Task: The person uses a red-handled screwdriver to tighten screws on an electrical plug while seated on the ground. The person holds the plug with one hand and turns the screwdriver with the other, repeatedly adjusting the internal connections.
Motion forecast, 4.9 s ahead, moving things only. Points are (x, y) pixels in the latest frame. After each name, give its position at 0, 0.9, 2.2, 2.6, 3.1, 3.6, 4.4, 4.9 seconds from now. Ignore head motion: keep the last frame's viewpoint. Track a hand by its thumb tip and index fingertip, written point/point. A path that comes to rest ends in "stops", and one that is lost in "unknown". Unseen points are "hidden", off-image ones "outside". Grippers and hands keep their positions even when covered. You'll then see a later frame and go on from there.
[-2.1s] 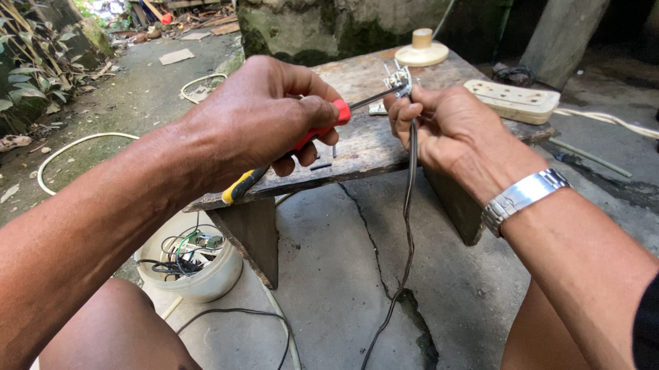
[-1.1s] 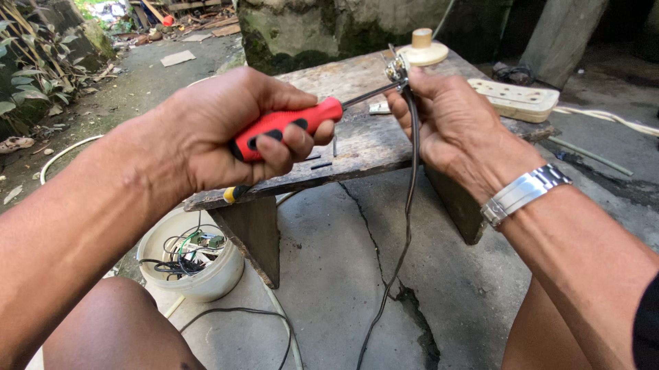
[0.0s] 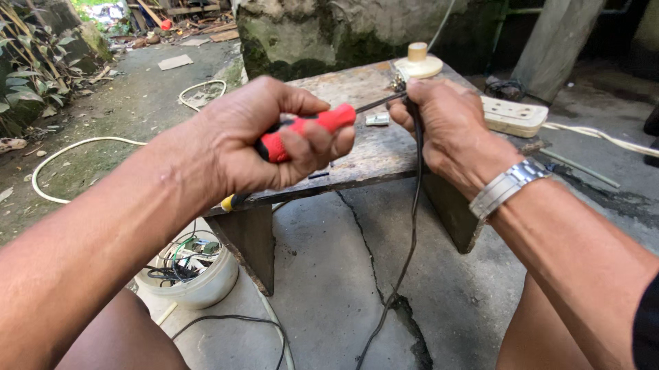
red-handled screwdriver: (332, 119) (302, 144) (199, 153) (199, 161) (181, 175) (236, 143) (330, 116) (328, 126)
electrical plug with black cord: (402, 85) (374, 85) (275, 95) (270, 101) (262, 110) (314, 85) (404, 76) (406, 80)
left hand: (333, 96)/(346, 108) (299, 128)/(310, 141) (180, 137)/(200, 150) (193, 165)/(195, 166) (166, 154)/(191, 166) (243, 143)/(237, 126) (332, 111)/(334, 116) (318, 109)/(326, 125)
right hand: (410, 81)/(407, 81) (386, 90)/(383, 94) (286, 94)/(287, 102) (278, 100)/(280, 109) (272, 108)/(273, 116) (324, 87)/(322, 94) (414, 72)/(406, 77) (418, 73)/(411, 82)

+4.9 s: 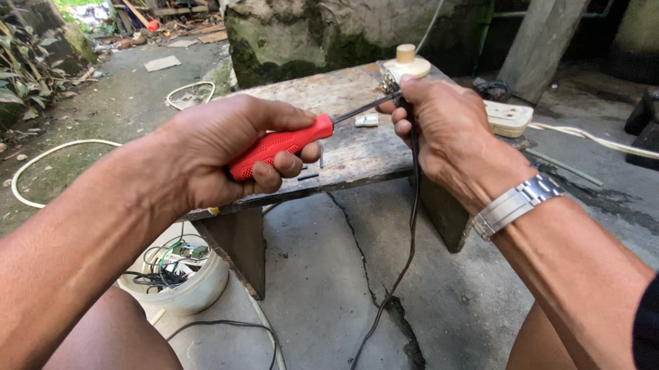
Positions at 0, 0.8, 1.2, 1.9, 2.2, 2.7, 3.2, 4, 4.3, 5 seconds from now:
red-handled screwdriver: (314, 129) (338, 135) (363, 135) (330, 130) (333, 132) (331, 130) (332, 127) (335, 135) (347, 131) (336, 143)
electrical plug with black cord: (391, 83) (409, 90) (429, 89) (404, 81) (399, 82) (399, 82) (400, 90) (396, 94) (405, 90) (395, 95)
left hand: (304, 112)/(312, 129) (335, 119)/(340, 135) (372, 140)/(364, 129) (323, 120)/(331, 136) (325, 121)/(334, 138) (327, 111)/(341, 129) (324, 114)/(350, 120) (339, 132)/(335, 142) (355, 132)/(354, 130) (329, 151)/(327, 148)
right hand: (403, 76)/(397, 85) (424, 89)/(417, 98) (445, 85)/(432, 94) (421, 81)/(401, 84) (417, 82)/(396, 86) (417, 81)/(401, 86) (414, 92)/(404, 97) (407, 95)/(405, 98) (417, 89)/(413, 96) (407, 92)/(401, 97)

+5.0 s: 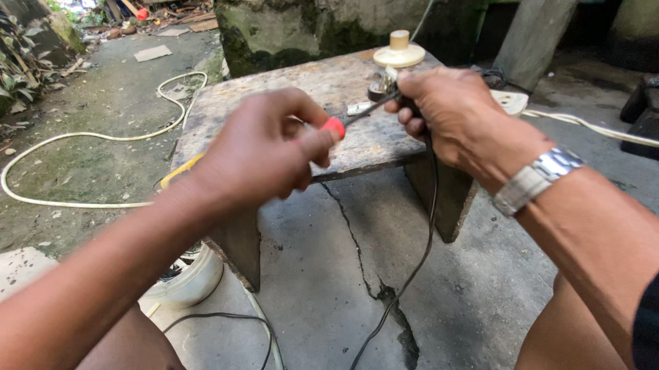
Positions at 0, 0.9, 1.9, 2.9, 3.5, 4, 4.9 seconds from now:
red-handled screwdriver: (329, 131) (328, 118) (318, 128) (307, 149) (323, 152) (314, 135) (343, 97)
electrical plug with black cord: (390, 82) (408, 61) (394, 67) (377, 91) (386, 91) (408, 83) (406, 86)
left hand: (323, 139)/(321, 136) (320, 116)/(323, 131) (303, 111)/(320, 131) (302, 135)/(313, 148) (323, 162)/(317, 162) (316, 142)/(311, 159) (356, 119)/(348, 114)
right hand: (403, 78)/(396, 84) (422, 57)/(404, 68) (407, 67)/(392, 63) (390, 88)/(385, 98) (403, 87)/(392, 90) (420, 83)/(407, 86) (415, 77)/(408, 91)

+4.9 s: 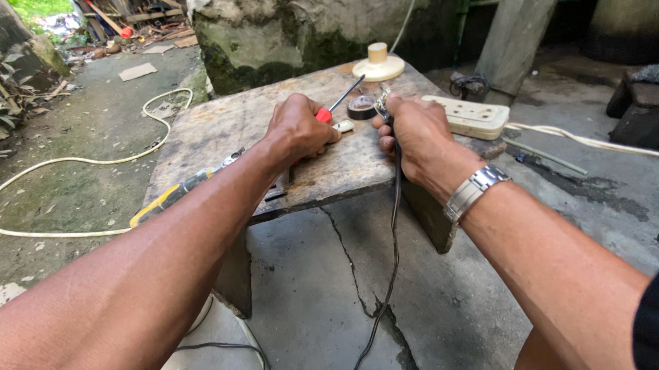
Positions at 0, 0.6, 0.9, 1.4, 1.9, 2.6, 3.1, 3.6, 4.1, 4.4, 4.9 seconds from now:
red-handled screwdriver: (322, 116) (310, 112) (310, 111) (290, 114) (286, 121) (283, 125) (286, 139) (291, 148) (288, 160) (284, 157) (283, 150)
electrical plug with black cord: (384, 104) (379, 102) (358, 105) (349, 110) (347, 122) (341, 132) (334, 133) (328, 138) (326, 133) (328, 123) (342, 113)
small white plug cover: (344, 125) (336, 125) (340, 128) (325, 126) (320, 133) (314, 138) (312, 143) (314, 149) (312, 149) (315, 141) (307, 134)
left hand: (337, 138)/(328, 133) (326, 136)/(317, 135) (329, 135)/(318, 134) (314, 123)/(310, 129) (310, 135)/(305, 132) (302, 143)/(302, 140) (302, 152)/(303, 148) (306, 157)/(309, 155) (299, 142)/(307, 150) (305, 132)/(307, 144) (303, 129)/(309, 135)
right hand: (392, 94)/(387, 109) (393, 97)/(382, 105) (368, 101)/(357, 109) (363, 111)/(347, 120) (360, 120)/(340, 130) (352, 126)/(339, 133) (343, 133)/(335, 143) (339, 137)/(334, 144) (338, 132)/(332, 146) (333, 122)/(329, 135) (318, 130)/(323, 140)

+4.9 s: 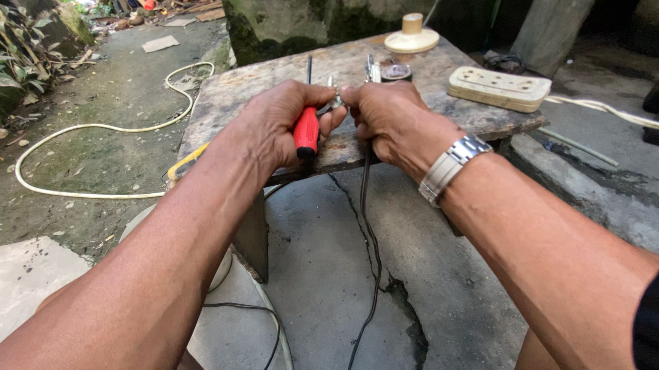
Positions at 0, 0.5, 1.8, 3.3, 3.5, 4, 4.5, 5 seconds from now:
red-handled screwdriver: (308, 112) (319, 76) (313, 64) (280, 67) (292, 60) (310, 65) (325, 63) (314, 64)
electrical plug with black cord: (373, 74) (371, 72) (370, 71) (369, 82) (363, 84) (365, 80) (364, 68) (359, 75)
small white plug cover: (335, 96) (346, 76) (344, 70) (319, 60) (332, 51) (347, 60) stops
left hand: (330, 91)/(335, 98) (336, 90)/(336, 85) (334, 73)/(323, 73) (314, 74)/(315, 78) (327, 66)/(326, 75) (339, 76)/(335, 76) (348, 67)/(333, 77) (339, 80)/(338, 81)
right hand: (347, 92)/(350, 102) (347, 91)/(345, 100) (338, 85)/(337, 87) (387, 48)/(359, 74) (377, 48)/(359, 76) (376, 63)/(359, 72) (373, 55)/(352, 60) (369, 55)/(347, 68)

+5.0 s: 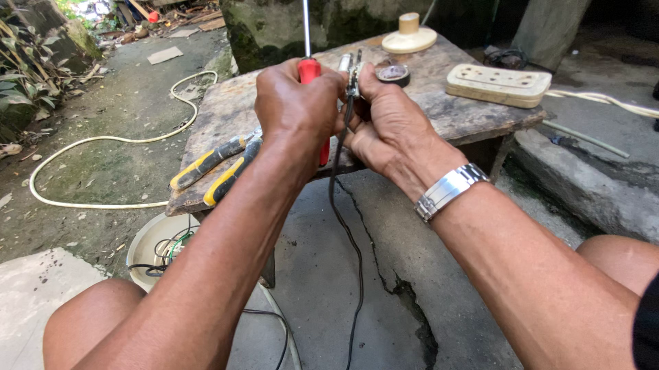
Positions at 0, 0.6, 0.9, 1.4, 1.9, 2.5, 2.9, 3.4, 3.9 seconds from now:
red-handled screwdriver: (309, 70) (307, 80) (310, 81) (322, 83) (318, 85) (286, 89) (286, 85) (288, 87) (292, 83)
electrical plug with black cord: (354, 79) (353, 81) (351, 77) (350, 78) (354, 87) (337, 81) stops
small white plug cover: (344, 66) (343, 69) (343, 69) (345, 77) (351, 87) (334, 79) stops
left hand: (334, 84)/(333, 85) (339, 83)/(335, 87) (339, 81)/(328, 88) (344, 92)/(329, 98) (344, 96)/(340, 79) (330, 88)/(313, 77) (323, 74)/(318, 85) (327, 78)/(320, 91) (329, 71)/(322, 83)
right hand: (363, 59)/(342, 72) (366, 65)/(340, 76) (362, 67)/(339, 83) (358, 72)/(347, 89) (364, 76)/(350, 89) (326, 90)/(327, 92) (333, 90)/(328, 86) (338, 97)/(339, 103) (334, 95)/(331, 99)

